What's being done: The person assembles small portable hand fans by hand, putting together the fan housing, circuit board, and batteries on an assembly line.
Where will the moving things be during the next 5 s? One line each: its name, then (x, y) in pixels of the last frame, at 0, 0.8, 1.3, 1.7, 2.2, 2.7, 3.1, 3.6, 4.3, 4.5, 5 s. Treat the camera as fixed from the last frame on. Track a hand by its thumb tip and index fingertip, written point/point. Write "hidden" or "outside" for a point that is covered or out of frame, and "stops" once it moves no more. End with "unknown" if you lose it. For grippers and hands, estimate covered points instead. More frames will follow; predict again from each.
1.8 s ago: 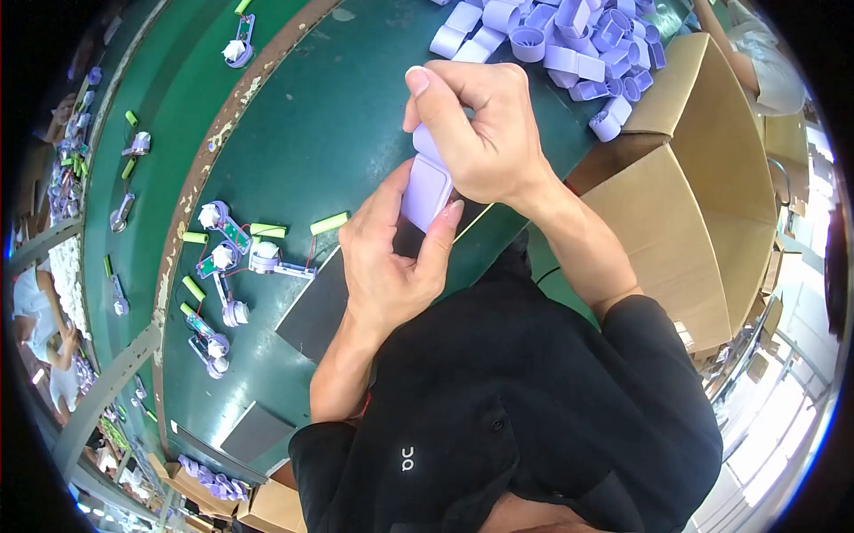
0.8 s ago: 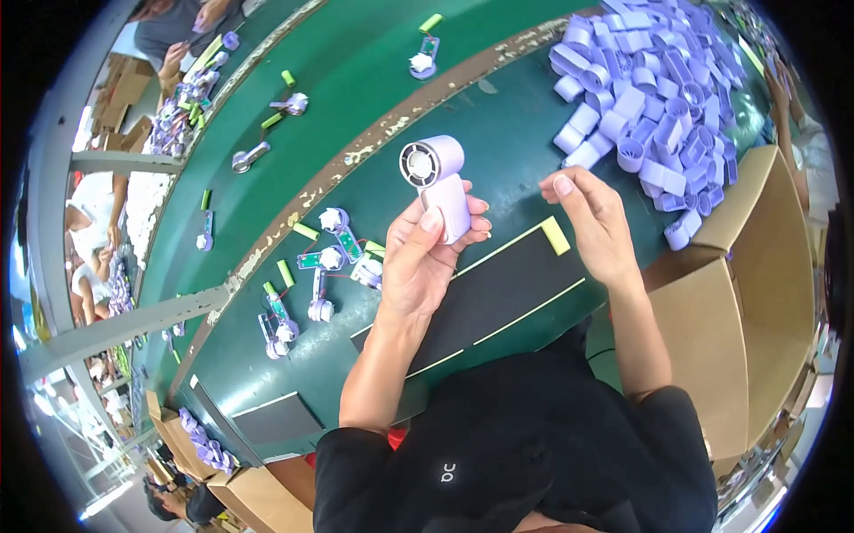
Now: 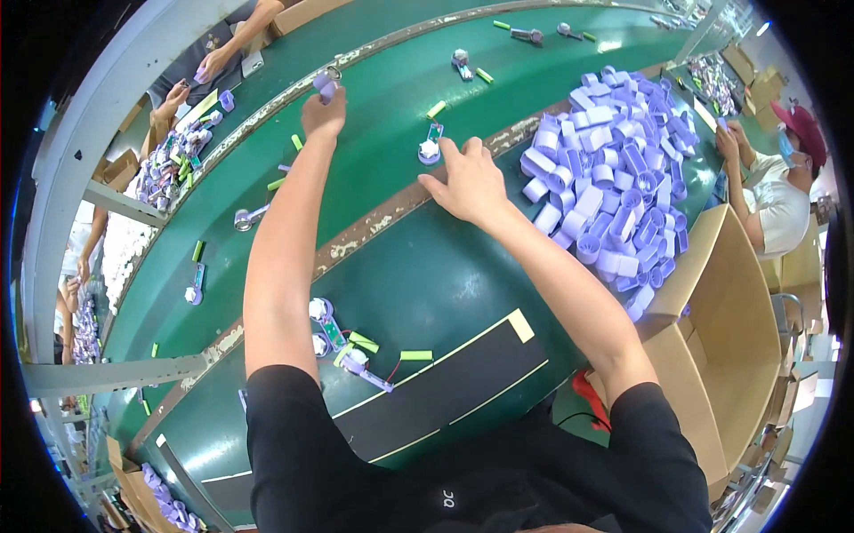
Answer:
fan circuit assembly with green battery: (286, 168) (286, 210) (252, 374) (278, 392) stops
fan circuit assembly with pink face: (462, 64) (462, 64) (508, 55) (371, 185) (372, 288) stops
fan circuit assembly with pink face: (195, 286) (195, 286) (195, 286) (195, 286) (222, 268) (261, 389) stops
fan circuit assembly with two green batteries: (250, 217) (250, 217) (250, 217) (250, 217) (250, 217) (292, 197) (329, 267) (372, 258) (377, 259) (394, 249) (395, 263)
left hand: (345, 85)/(333, 98) (295, 230)/(280, 204) (266, 392)/(242, 353) (234, 281)/(213, 253) (225, 277)/(218, 280) (263, 387)/(248, 373) (389, 305)/(394, 259) (404, 282)/(410, 269) (406, 278)/(414, 275) (418, 282)/(417, 267) (406, 300)/(404, 282)
right hand: (427, 175)/(446, 147) (393, 136)/(403, 121) (505, 63)/(508, 49) (407, 184)/(405, 172) (316, 205)/(330, 183) (328, 204)/(326, 192) (393, 281)/(390, 267) (422, 280)/(417, 254) (422, 281)/(421, 260) (428, 274)/(425, 255) (419, 290)/(413, 267)

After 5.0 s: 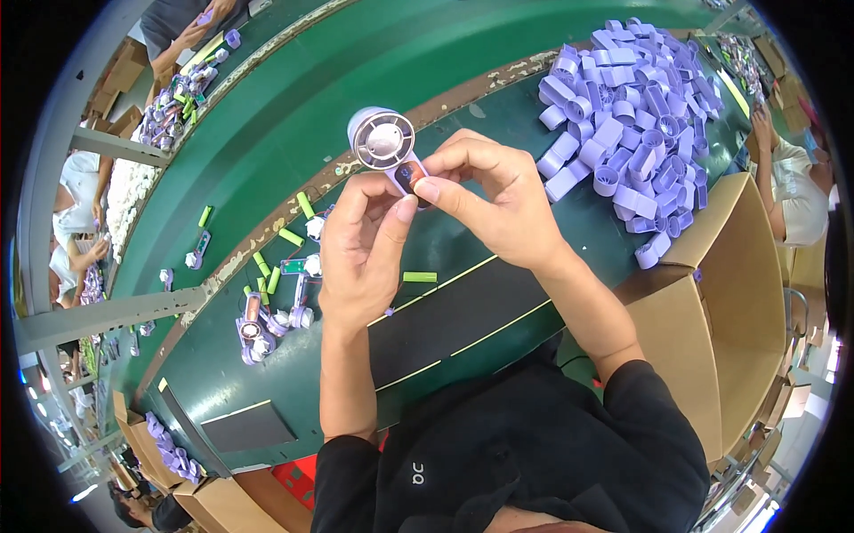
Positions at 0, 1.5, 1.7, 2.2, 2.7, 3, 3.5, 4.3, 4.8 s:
fan circuit assembly with two green batteries: (396, 157) (420, 173) (435, 181) (429, 175) (428, 181) (429, 187) (437, 195) (447, 212) (451, 214)
left hand: (408, 202)/(406, 184) (388, 208)/(386, 195) (395, 212)/(392, 197) (401, 206)/(389, 190) (407, 211)/(394, 203) (410, 210)/(394, 204) (407, 216)/(399, 220) (417, 224)/(398, 245) (421, 215)/(406, 235)
right hand: (422, 192)/(416, 169) (449, 200)/(454, 130) (457, 186)/(473, 151) (453, 183)/(474, 138) (448, 186)/(453, 138) (454, 180)/(457, 147) (457, 200)/(460, 159) (470, 211)/(472, 191) (465, 220)/(473, 201)

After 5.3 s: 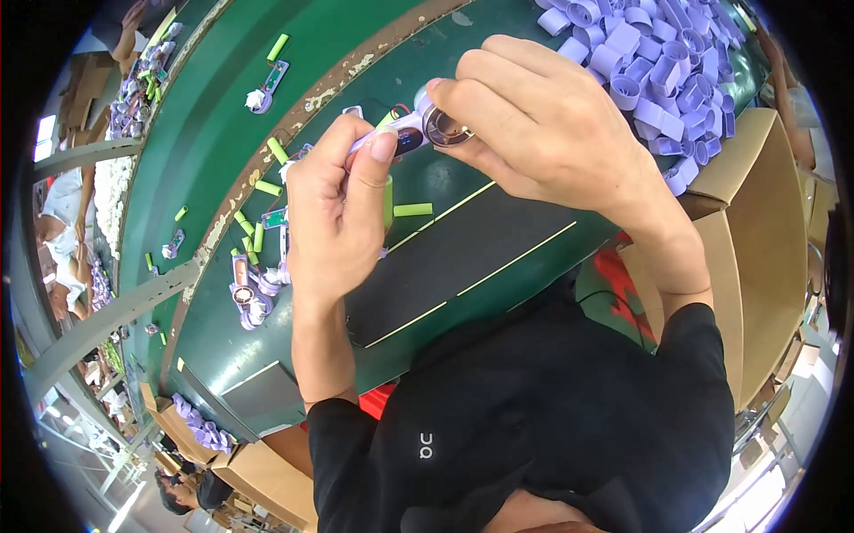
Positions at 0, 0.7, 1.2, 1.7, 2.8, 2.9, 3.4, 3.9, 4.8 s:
fan circuit assembly with two green batteries: (419, 128) (423, 129) (417, 126) (415, 128) (457, 130) (491, 168) (599, 218) (619, 199) (642, 140)
purple fan housing: (572, 45) (572, 45) (572, 45) (572, 45) (572, 45) (572, 45) (572, 45) (578, 58) (485, 126)
left hand: (387, 135)/(386, 163) (393, 128)/(386, 155) (392, 127)/(384, 153) (383, 124)/(382, 153) (442, 168)/(438, 162) (481, 203)/(484, 189) (493, 132)/(489, 109) (562, 85)/(538, 59) (436, 108)/(467, 112)
right hand: (455, 132)/(469, 111) (456, 137)/(462, 104) (449, 135)/(458, 103) (444, 143)/(471, 112) (498, 154)/(492, 91) (515, 175)/(516, 125) (590, 241)/(608, 202) (613, 219)/(636, 184) (627, 169)/(650, 123)

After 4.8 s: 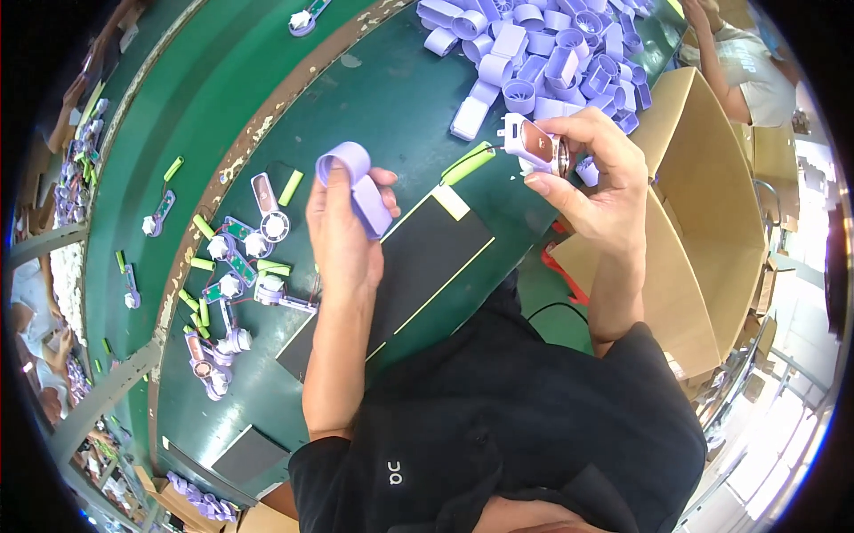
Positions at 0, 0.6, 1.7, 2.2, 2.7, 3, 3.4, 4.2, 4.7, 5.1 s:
fan circuit assembly with two green batteries: (536, 145) (476, 176) (443, 116) (457, 144) (431, 174) (431, 192) (431, 186) (419, 218) (421, 216) hidden
purple fan housing: (355, 187) (387, 183) (391, 195) (378, 194) (372, 200) (377, 209) (373, 218) (386, 222) stops
black foam strip: hidden hidden hidden hidden hidden hidden hidden (457, 225) (486, 232) (398, 247)
left hand: (331, 162)/(364, 157) (358, 163)/(403, 154) (377, 190)/(410, 151) (386, 200)/(359, 136) (377, 202)/(363, 141) (384, 216)/(362, 148) (386, 238)/(351, 171) (393, 243)/(353, 193) (394, 237)/(351, 187) (401, 258)/(353, 182)
right hand: (526, 179)/(542, 126) (489, 181)/(478, 111) (464, 120)/(444, 58) (474, 147)/(462, 85) (457, 184)/(442, 125) (411, 222)/(392, 194) (394, 205)/(397, 194) (476, 228)/(465, 212) (501, 226)/(511, 211) (424, 237)/(420, 229)

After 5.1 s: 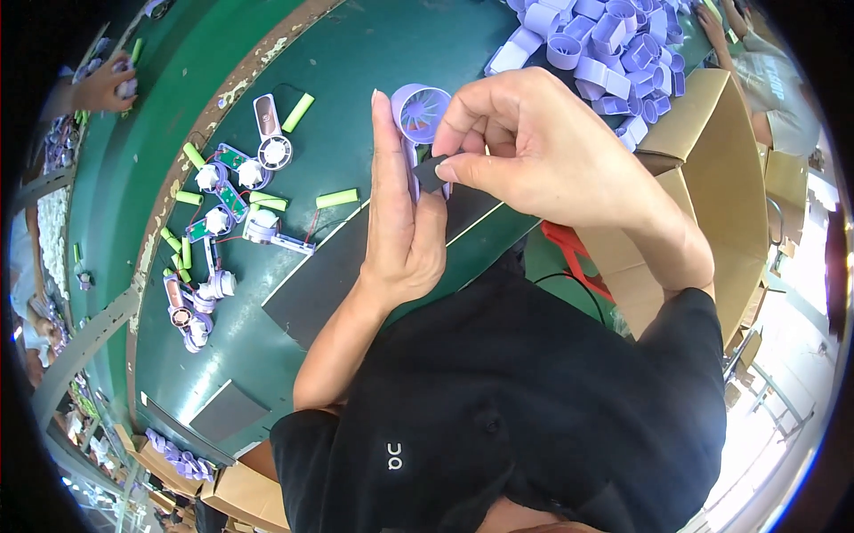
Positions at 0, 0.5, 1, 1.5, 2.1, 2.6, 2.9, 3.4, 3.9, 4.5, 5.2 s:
fan circuit assembly with two green batteries: hidden hidden hidden hidden (416, 109) (441, 130) (439, 146) (423, 153) (414, 129) (423, 118) (423, 121)
purple fan housing: (422, 137) (416, 134) (407, 125) (401, 120) (366, 123) (394, 133) (395, 135) (375, 143) (369, 121) (370, 132) (387, 123)
black foam strip: (431, 173) (433, 169) (423, 163) (411, 162) (373, 144) (392, 151) (385, 156) (374, 165) hidden hidden hidden
left hand: (425, 193)/(382, 102) (426, 186)/(366, 98) (428, 182)/(365, 99) (419, 168)/(359, 94) (387, 161)/(335, 105) (398, 154)/(354, 84) (394, 159)/(363, 95) (375, 168)/(335, 101) (358, 135)/(348, 91) (395, 156)/(347, 93) (415, 154)/(363, 79)
right hand: (465, 163)/(458, 158) (476, 160)/(464, 158) (454, 152)/(448, 150) (421, 151)/(418, 147) (418, 158)/(381, 110) (408, 158)/(405, 103) (400, 157)/(397, 117) (435, 126)/(399, 145) (435, 144)/(442, 93) (432, 122)/(435, 90) (432, 116)/(430, 84)

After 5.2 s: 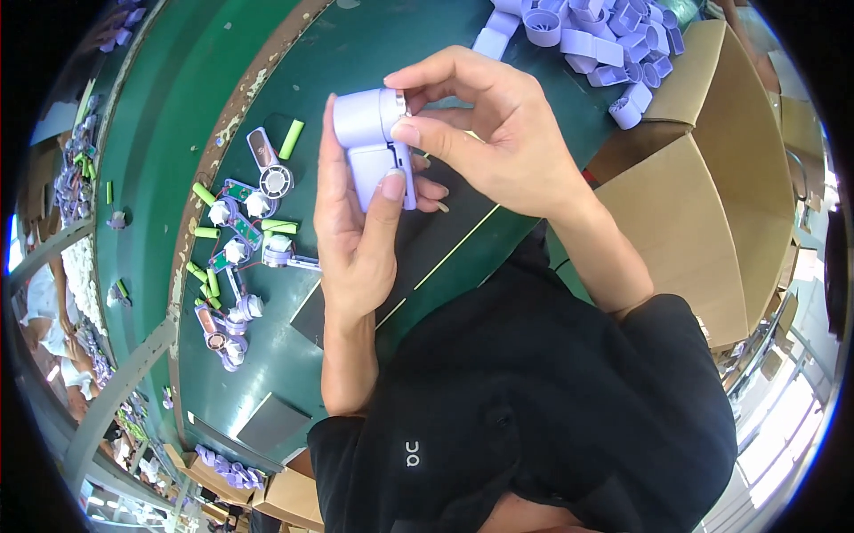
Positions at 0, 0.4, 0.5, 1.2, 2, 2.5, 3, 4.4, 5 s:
fan circuit assembly with two green batteries: (399, 137) (442, 180) (446, 181) (450, 176) (386, 156) (318, 211) (181, 245) outside outside
purple fan housing: (367, 144) (412, 167) (417, 166) (426, 162) (414, 170) (328, 194) (188, 230) outside outside
fan circuit assembly with green battery: (286, 255) (286, 255) (286, 255) (286, 255) (286, 255) (286, 255) (286, 255) (462, 176) (542, 100)
purple fan housing: (495, 35) (495, 35) (495, 35) (495, 35) (495, 35) (495, 35) (495, 35) (514, 33) (387, 69)
left hand: (397, 171)/(337, 103) (428, 190)/(423, 145) (431, 192)/(431, 147) (456, 198)/(416, 151) (366, 206)/(440, 161) (364, 237)/(356, 181) (217, 238)/(205, 200) (494, 48)/(459, 27) (394, 102)/(367, 69)
right hand: (403, 133)/(397, 100) (377, 95)/(364, 89) (375, 102)/(385, 118) (398, 63)/(416, 111) (368, 89)/(382, 148) (445, 87)/(431, 113) (372, 227)/(368, 208) (470, 189)/(470, 151) (565, 105)/(561, 52)

